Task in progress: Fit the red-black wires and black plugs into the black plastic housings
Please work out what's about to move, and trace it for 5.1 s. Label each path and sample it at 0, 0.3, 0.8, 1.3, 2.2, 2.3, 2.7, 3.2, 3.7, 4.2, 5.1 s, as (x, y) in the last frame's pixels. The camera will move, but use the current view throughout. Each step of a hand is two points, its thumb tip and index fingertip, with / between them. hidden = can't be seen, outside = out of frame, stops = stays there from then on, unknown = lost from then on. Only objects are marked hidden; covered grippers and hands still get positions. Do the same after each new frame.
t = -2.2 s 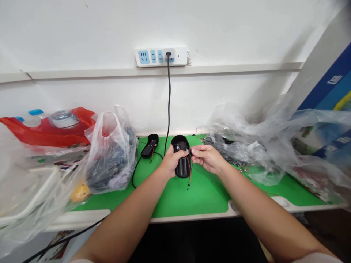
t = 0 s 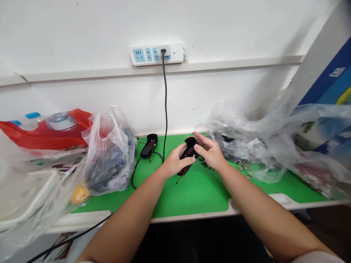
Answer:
black plastic housing with red-black wires: (187, 155) (189, 150) (191, 150) outside hidden hidden hidden hidden hidden hidden hidden
black plastic housing with red-black wires: (149, 145) (149, 145) (149, 145) (149, 145) (176, 130) (179, 128) (194, 146) (192, 149) (183, 147) (186, 149) (182, 154)
left hand: (196, 160)/(194, 144) (198, 160)/(195, 144) (199, 159)/(194, 149) outside unknown

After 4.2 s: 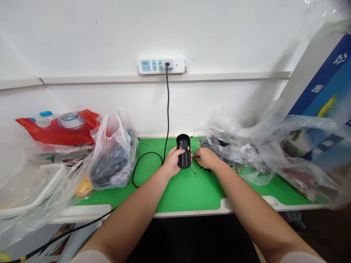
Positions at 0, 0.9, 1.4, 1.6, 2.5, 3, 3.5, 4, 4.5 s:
black plastic housing with red-black wires: (184, 150) (180, 155) (179, 154) (180, 154) (182, 156) (181, 155) (182, 155) (179, 155) (180, 157)
small black plug: hidden (191, 146) (190, 148) (190, 147) (191, 151) (189, 150) (188, 151) (185, 150) hidden
right hand: (196, 159)/(195, 161) (193, 150)/(192, 145) (192, 149)/(191, 145) (192, 149)/(191, 145) (191, 150)/(192, 154) (190, 150)/(190, 151) (189, 151)/(189, 152) (185, 152)/(187, 161) (185, 157)/(182, 162)

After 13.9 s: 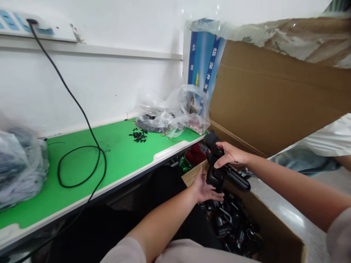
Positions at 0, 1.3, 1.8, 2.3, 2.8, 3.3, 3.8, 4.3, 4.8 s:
black plastic housing with red-black wires: (214, 145) (107, 117) (108, 118) (106, 112) (110, 117) (114, 123) (95, 129) (101, 129) (103, 132)
black plastic housing with red-black wires: (237, 178) (99, 134) (103, 140) (112, 126) stops
black plastic housing with red-black wires: (214, 178) (75, 136) (68, 137) (62, 139) (54, 139) (59, 144) stops
black plastic housing with red-black wires: (218, 184) (87, 144) (78, 141) (74, 138) (68, 137) stops
left hand: (200, 166)/(221, 176) (79, 134)/(82, 134) (74, 136)/(69, 137) (66, 148)/(70, 141) (76, 147)/(72, 142) (115, 125)/(116, 122) (103, 126)/(103, 126) (107, 128)/(108, 127) (105, 131)/(113, 130)
right hand: (216, 167)/(211, 155) (98, 127)/(99, 128) (102, 130)/(106, 127) (98, 125)/(108, 120) unknown

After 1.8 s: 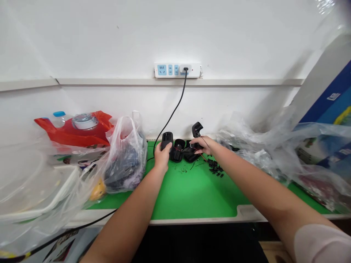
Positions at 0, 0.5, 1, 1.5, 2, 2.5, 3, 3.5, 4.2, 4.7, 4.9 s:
black plastic housing with red-black wires: (197, 134) (200, 128) (203, 135) (208, 143) (190, 143) (196, 146) (196, 148) (196, 152) stops
black plastic housing with red-black wires: (177, 150) (196, 145) stops
black plastic housing with red-black wires: (190, 154) (205, 145) stops
black plastic housing with red-black wires: (167, 142) (163, 143) (159, 141) (160, 146) stops
left hand: (172, 144)/(166, 142) (163, 150)/(166, 145) (169, 152)/(167, 147) (211, 146)/(209, 141) (198, 143)/(195, 142) (201, 146)/(199, 144) (198, 148)/(203, 149) (203, 150)/(202, 148) (203, 148)/(198, 144) stops
right hand: (189, 143)/(191, 141) (191, 139)/(197, 136) unknown

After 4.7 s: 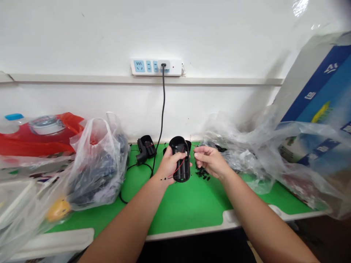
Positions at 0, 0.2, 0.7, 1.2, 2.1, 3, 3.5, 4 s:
black plastic housing with red-black wires: (180, 159) (181, 160) (183, 160) (184, 161) (185, 161) (183, 163) (188, 168) (195, 160)
left hand: (187, 154)/(181, 147) (188, 155)/(181, 146) (190, 156)/(181, 143) (190, 157)/(180, 141) (190, 158)/(182, 141) (188, 159)/(180, 143) (195, 164)/(191, 152) (202, 170)/(199, 149)
right hand: (195, 156)/(194, 154) (193, 161)/(190, 158) (194, 161)/(195, 160) (198, 157)/(195, 154) (193, 158)/(192, 159) (190, 164)/(185, 169) (198, 152)/(193, 141) (196, 154)/(195, 144)

